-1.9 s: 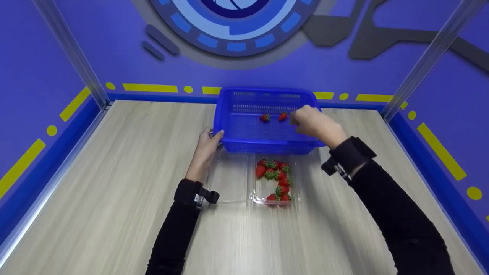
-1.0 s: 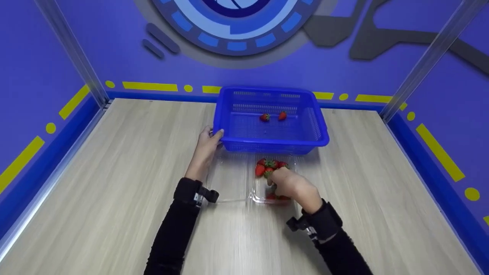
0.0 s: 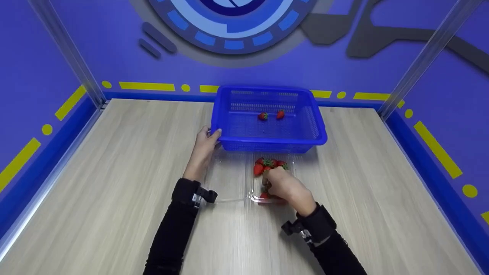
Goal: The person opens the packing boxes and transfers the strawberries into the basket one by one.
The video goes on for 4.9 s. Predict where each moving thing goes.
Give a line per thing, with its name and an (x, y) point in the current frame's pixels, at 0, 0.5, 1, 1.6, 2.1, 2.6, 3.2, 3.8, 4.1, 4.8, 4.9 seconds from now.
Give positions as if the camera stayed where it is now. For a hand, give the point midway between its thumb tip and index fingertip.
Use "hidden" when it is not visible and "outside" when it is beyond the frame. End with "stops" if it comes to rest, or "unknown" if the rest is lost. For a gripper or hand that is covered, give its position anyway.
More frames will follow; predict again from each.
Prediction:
red strawberry: hidden hidden (279, 172) (289, 164) (290, 163) (287, 150) (291, 130) (294, 115) (296, 116) hidden hidden
right hand: (273, 192) (273, 191) (277, 177) (285, 167) (287, 167) (286, 152) (294, 109) (292, 114) (293, 114) (293, 121) (294, 120)

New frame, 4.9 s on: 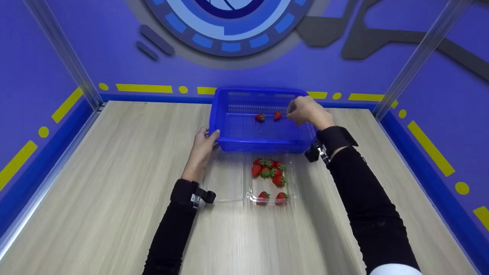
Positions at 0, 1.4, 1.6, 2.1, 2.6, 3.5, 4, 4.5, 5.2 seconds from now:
red strawberry: (265, 172) (265, 172) (264, 174) (263, 180) (262, 180) (268, 176) (288, 163) (296, 161) (298, 160)
right hand: (291, 121) (265, 177) (264, 178) (261, 187) (261, 186) (266, 181) (284, 168) (294, 165) (295, 164)

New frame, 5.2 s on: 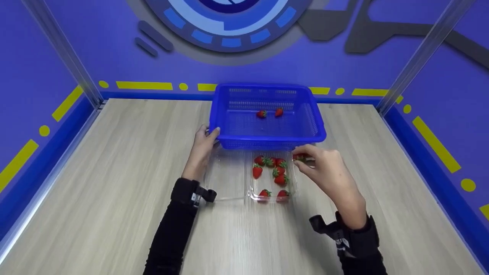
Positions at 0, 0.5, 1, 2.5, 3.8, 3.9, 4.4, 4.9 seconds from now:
red strawberry: (300, 157) (305, 133) hidden (288, 114) stops
right hand: (296, 161) (303, 135) (305, 108) (304, 106) (265, 170) (263, 172) (260, 175) (259, 174)

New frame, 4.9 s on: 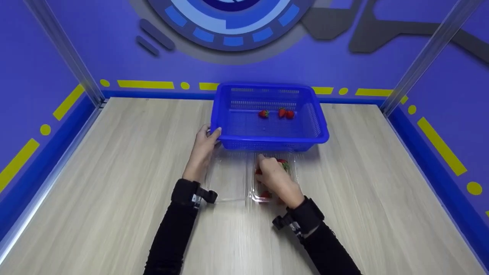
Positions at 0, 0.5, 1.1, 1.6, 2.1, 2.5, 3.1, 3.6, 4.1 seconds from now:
red strawberry: (258, 173) (260, 173) (271, 162) (281, 159) (280, 159) (277, 152) (290, 118) hidden hidden
right hand: (260, 175) (262, 178) (270, 164) (280, 162) (279, 162) (275, 154) (288, 123) (291, 126) (294, 126)

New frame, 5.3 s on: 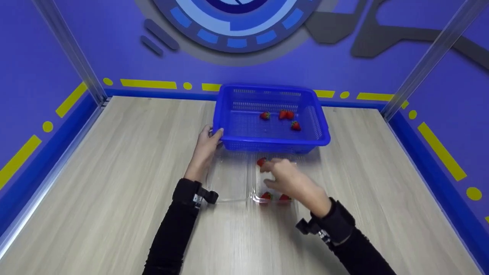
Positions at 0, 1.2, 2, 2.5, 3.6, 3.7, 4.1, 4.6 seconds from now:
red strawberry: (266, 198) (265, 194) (267, 179) (276, 170) (281, 165) (281, 163) (291, 137) (308, 128)
right hand: (265, 179) (264, 195) (267, 184) (276, 173) (281, 169) (281, 167) (291, 139) (307, 131)

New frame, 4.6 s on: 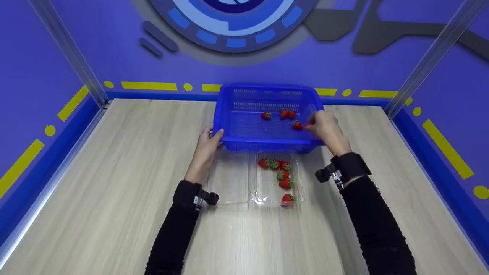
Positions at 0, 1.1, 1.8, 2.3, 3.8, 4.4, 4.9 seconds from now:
red strawberry: (309, 127) (296, 131) stops
red strawberry: (283, 175) (283, 175) (283, 175) hidden (273, 179) (279, 173) (291, 165)
right hand: (308, 130) (311, 130) (291, 152) (275, 178) (274, 184) (278, 178) (292, 168)

